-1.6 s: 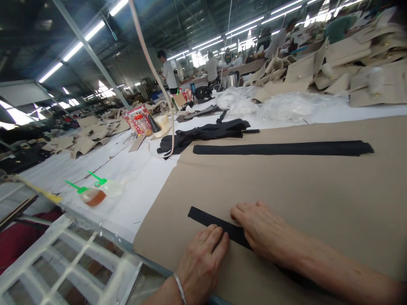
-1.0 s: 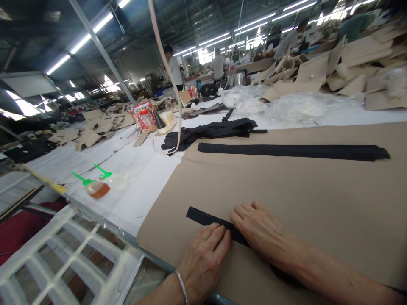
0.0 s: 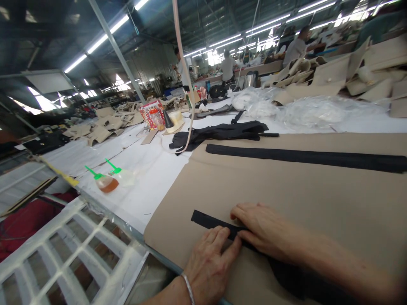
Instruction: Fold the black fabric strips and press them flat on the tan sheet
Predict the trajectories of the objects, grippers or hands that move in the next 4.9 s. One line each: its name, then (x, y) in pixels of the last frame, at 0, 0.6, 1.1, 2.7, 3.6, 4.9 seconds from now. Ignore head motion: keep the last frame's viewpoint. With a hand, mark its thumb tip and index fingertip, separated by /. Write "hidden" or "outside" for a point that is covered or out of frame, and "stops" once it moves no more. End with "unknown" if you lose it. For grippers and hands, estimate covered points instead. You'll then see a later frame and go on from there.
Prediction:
black fabric strip: (279, 269) (272, 274) (282, 263) (277, 264) (252, 266) (276, 259)
left hand: (238, 256)/(252, 237) (238, 257)/(251, 236) (229, 253)/(243, 236) (217, 221)/(229, 221) (190, 215)/(199, 207) (199, 215)/(213, 208)
right hand: (257, 228)/(248, 225) (253, 221)/(250, 227) (272, 246)/(259, 234) (264, 243)/(256, 238) outside/(333, 280) (306, 263)/(295, 241)

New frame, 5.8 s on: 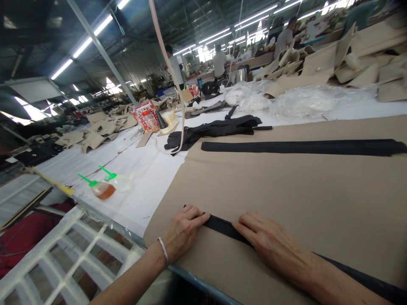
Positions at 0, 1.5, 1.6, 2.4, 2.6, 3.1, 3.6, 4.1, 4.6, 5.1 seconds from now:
black fabric strip: (270, 246) (275, 248) (274, 247) (284, 248) (286, 250) (284, 252) (291, 254) (316, 261) (328, 266) (330, 267)
left hand: (207, 221)/(221, 217) (201, 225)/(220, 215) (190, 218)/(205, 209) (234, 239)/(250, 228) (234, 240)/(253, 229) (236, 242)/(265, 233) (260, 248)/(287, 242) (285, 264)/(315, 255) (306, 268)/(342, 264) (313, 274)/(348, 268)
right hand: (252, 235)/(243, 233) (253, 238)/(246, 238) (253, 238)/(249, 241) (266, 241)/(262, 242) (274, 245)/(267, 245) (304, 256)/(293, 258) (328, 264)/(311, 265) (352, 279)/(355, 287) (381, 285)/(375, 292) (387, 295)/(386, 300)

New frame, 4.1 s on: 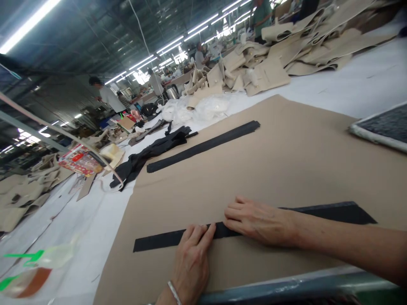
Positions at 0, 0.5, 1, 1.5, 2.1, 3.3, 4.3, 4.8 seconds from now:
black fabric strip: (226, 229) (230, 228) (233, 228) (239, 226) (236, 229) (249, 227) (260, 224) (258, 225)
left hand: (211, 243)/(226, 224) (220, 238)/(236, 222) (227, 239)/(243, 221) (228, 240)/(252, 220) (269, 232)/(287, 219) (302, 229)/(324, 218) (317, 225)/(344, 209) (320, 225)/(343, 208)
right hand: (242, 228)/(246, 231) (252, 222)/(253, 228) (256, 226)/(258, 229) (280, 223)/(279, 228) (298, 223)/(299, 227) (356, 217)/(335, 217) (396, 217)/(367, 214) outside/(375, 194)

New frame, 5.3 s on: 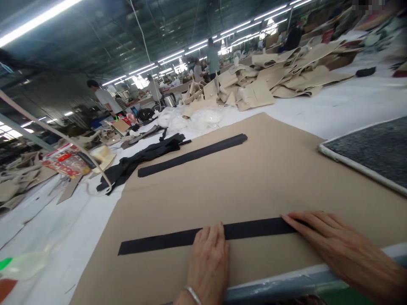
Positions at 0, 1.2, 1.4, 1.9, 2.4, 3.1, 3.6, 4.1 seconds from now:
black fabric strip: (207, 236) (195, 174) (191, 152) (191, 151) (192, 152) (190, 152) (184, 157) (184, 157)
left hand: (232, 243)/(233, 224) (153, 187)/(153, 189) (163, 168)/(162, 169) (164, 169)/(169, 160) (177, 165)/(178, 159) (179, 165)/(180, 159) unknown
right hand: (328, 240)/(294, 219) (273, 167)/(265, 166) (251, 143)/(246, 142) (243, 142)/(238, 139) (226, 148)/(221, 144) (222, 148)/(216, 146) (280, 183)/(275, 180) unknown

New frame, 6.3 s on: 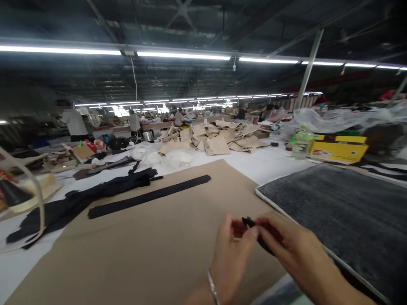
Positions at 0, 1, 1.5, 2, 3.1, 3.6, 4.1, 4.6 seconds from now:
black fabric strip: (337, 275) (169, 250) (154, 262) (150, 261) (135, 268) (134, 267) (131, 268) (127, 270)
left hand: (271, 230)/(261, 231) (137, 235)/(131, 240) (99, 278)/(100, 274) (92, 290)/(86, 293) outside/(96, 302) outside/(93, 304) outside/(93, 302) outside/(89, 304)
right hand: (274, 231)/(270, 231) (182, 269)/(182, 262) unknown

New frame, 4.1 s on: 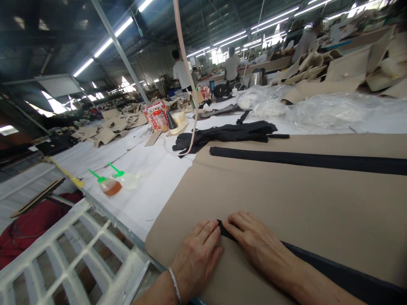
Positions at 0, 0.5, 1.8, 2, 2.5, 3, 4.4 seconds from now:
black fabric strip: (308, 258) (305, 257) (326, 269) (325, 267) (330, 270) (346, 278) outside
left hand: (225, 247)/(233, 230) (221, 244)/(230, 229) (233, 239)/(248, 228) (232, 238)/(248, 229) (232, 237)/(249, 230) (234, 235)/(252, 233) (329, 279)/(371, 283)
right hand: (241, 233)/(232, 231) (243, 232)/(228, 227) (272, 244)/(261, 244) (280, 248)/(269, 248) (309, 260)/(292, 258) (365, 284)/(336, 278) outside

